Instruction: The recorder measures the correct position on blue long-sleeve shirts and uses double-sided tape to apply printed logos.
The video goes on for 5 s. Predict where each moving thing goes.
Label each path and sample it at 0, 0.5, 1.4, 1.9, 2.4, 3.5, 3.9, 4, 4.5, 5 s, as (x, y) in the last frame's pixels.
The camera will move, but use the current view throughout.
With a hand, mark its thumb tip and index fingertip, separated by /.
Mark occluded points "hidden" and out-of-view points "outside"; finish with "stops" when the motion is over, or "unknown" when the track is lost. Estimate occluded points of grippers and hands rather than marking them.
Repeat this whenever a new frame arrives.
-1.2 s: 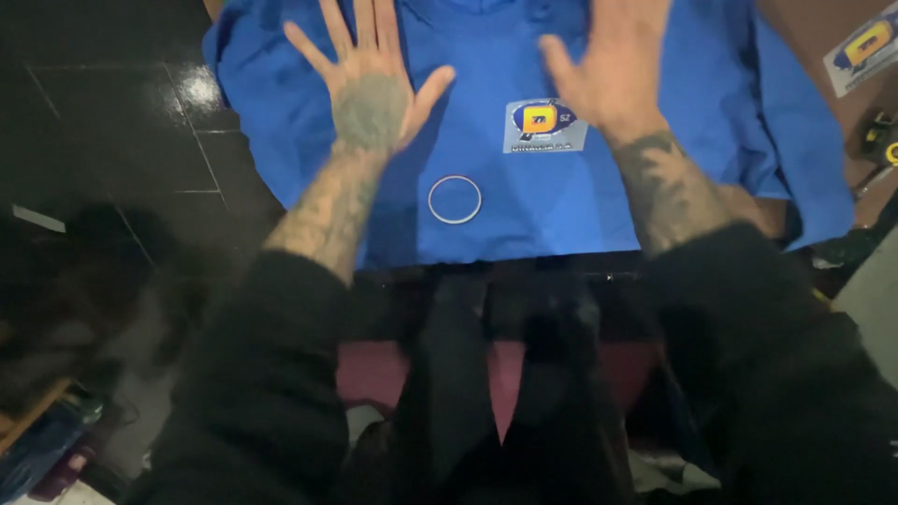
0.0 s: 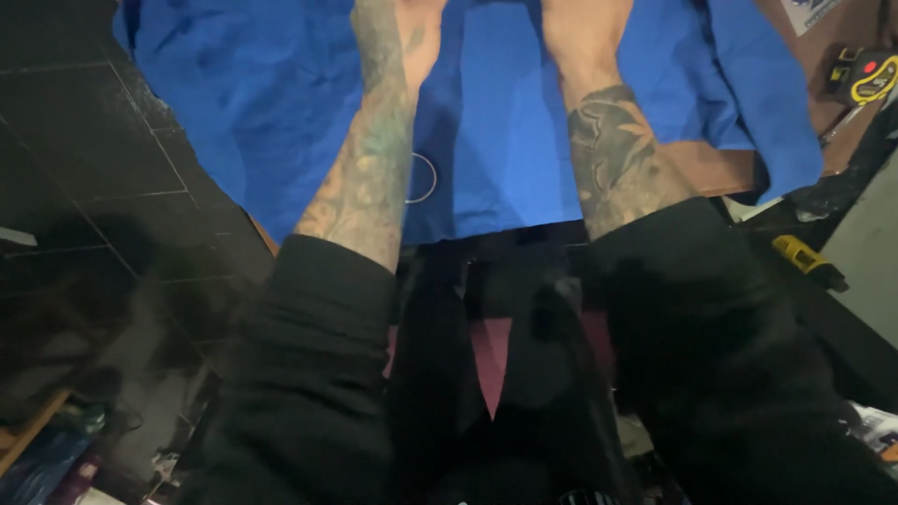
blue long-sleeve shirt: (470, 98) (470, 98) (470, 98) (470, 98) (470, 98) (470, 98) (437, 105) (440, 102) (441, 94) (439, 103)
printed logo transfer sheet: hidden (485, 69) (465, 76) stops
left hand: outside (446, 98)/(432, 99) (378, 240)/(286, 195) (316, 102)/(238, 50) outside outside (131, 51)/(130, 58) (121, 37)/(129, 50) (105, 17)/(117, 33) (165, 43)/outside
right hand: (527, 17)/(537, 19) (519, 81)/(542, 88) (519, 211)/(550, 135) (497, 51)/outside outside outside outside outside outside outside

